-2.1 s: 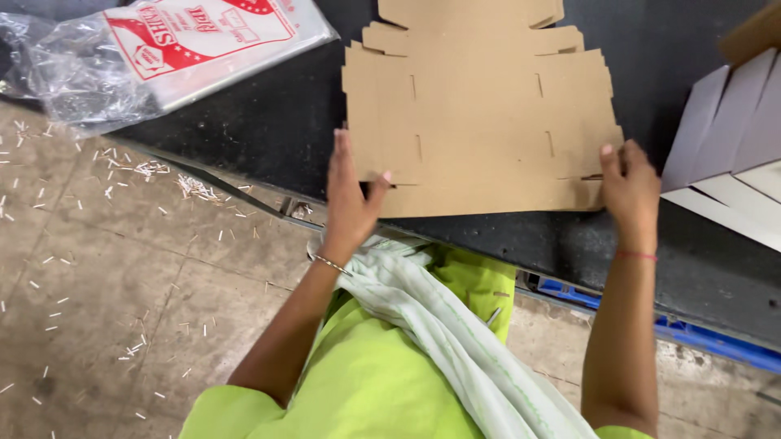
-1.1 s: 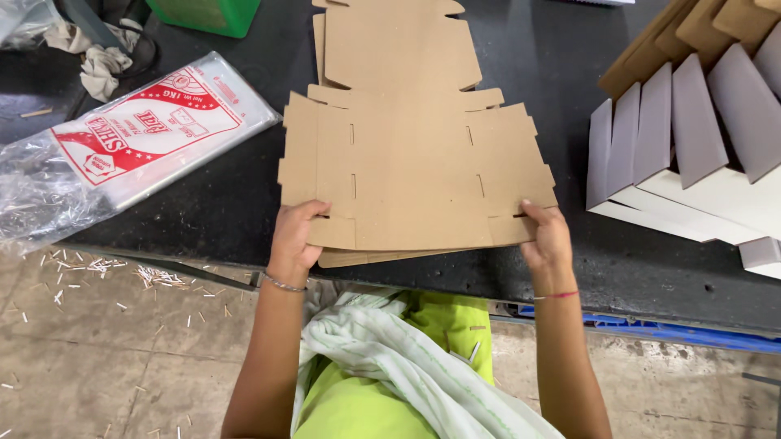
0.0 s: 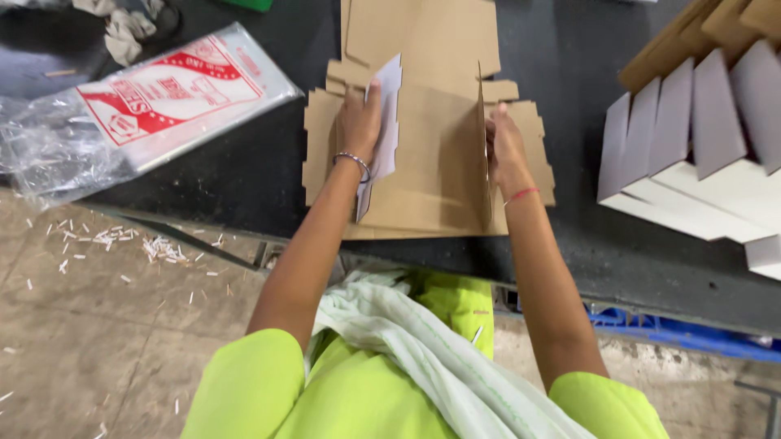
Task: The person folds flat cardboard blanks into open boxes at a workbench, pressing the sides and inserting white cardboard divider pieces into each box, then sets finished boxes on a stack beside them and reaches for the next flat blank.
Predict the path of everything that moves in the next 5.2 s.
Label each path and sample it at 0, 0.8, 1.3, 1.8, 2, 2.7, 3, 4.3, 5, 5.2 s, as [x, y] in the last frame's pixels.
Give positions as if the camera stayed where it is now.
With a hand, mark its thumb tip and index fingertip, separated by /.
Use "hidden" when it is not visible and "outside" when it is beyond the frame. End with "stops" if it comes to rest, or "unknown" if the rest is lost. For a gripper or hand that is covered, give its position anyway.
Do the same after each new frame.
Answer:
brown and white cardboard box blank: [427, 146] [431, 158] [437, 146] [428, 158] [430, 159] [427, 160] [429, 156] [431, 153] [442, 160] [438, 157]
left hand: [376, 81]/[361, 87] [399, 125]/[394, 104] [415, 93]/[406, 87] [371, 60]/[387, 77] [315, 111]/[328, 104] [389, 241]/[393, 214] [394, 209]/[392, 180] [366, 88]/[361, 83] [389, 135]/[361, 97] [379, 133]/[361, 97]
right hand: [501, 100]/[479, 109] [472, 131]/[473, 115] [469, 103]/[476, 109] [536, 100]/[501, 107] [579, 173]/[545, 171] [438, 272]/[439, 253] [442, 243]/[432, 223] [449, 222]/[437, 211] [412, 237]/[416, 213] [399, 224]/[413, 200]

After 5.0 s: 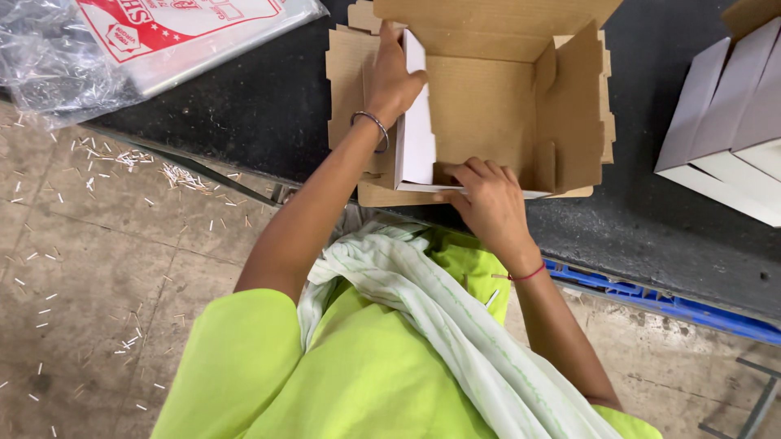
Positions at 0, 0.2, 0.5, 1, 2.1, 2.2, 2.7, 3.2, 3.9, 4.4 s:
brown and white cardboard box blank: [482, 107] [478, 104] [495, 78] [507, 72] [467, 92] [459, 90] [486, 69] [481, 65] stops
left hand: [423, 72]/[395, 21] [412, 68]/[395, 22] [441, 101]/[395, 54] [483, 134]/[466, 111] [443, 188]/[459, 154] [432, 189]/[444, 176] [478, 177]/[456, 143] [465, 147]/[449, 144] [475, 146]/[469, 125] [466, 140]/[477, 111]
right hand: [439, 196]/[446, 170] [427, 181]/[445, 155] [471, 166]/[470, 141] [484, 140]/[500, 137] [618, 122]/[594, 85] [580, 133]/[576, 118] [564, 143]/[553, 116] [553, 124]/[538, 113] [526, 147]/[520, 107] [513, 137]/[522, 94]

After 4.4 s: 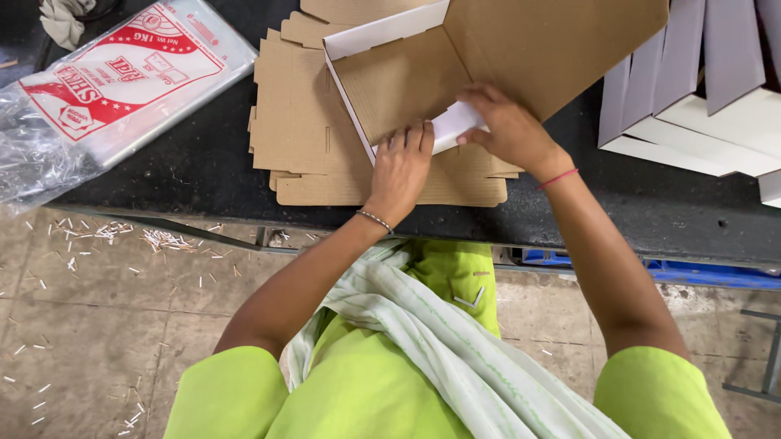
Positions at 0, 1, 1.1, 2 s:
left hand: [421, 151]/[424, 122] [425, 153]/[448, 120] [428, 152]/[446, 121] [434, 143]/[428, 144]
right hand: [462, 140]/[461, 100] [441, 76]/[459, 82] [448, 101]/[456, 93] [458, 142]/[460, 127]

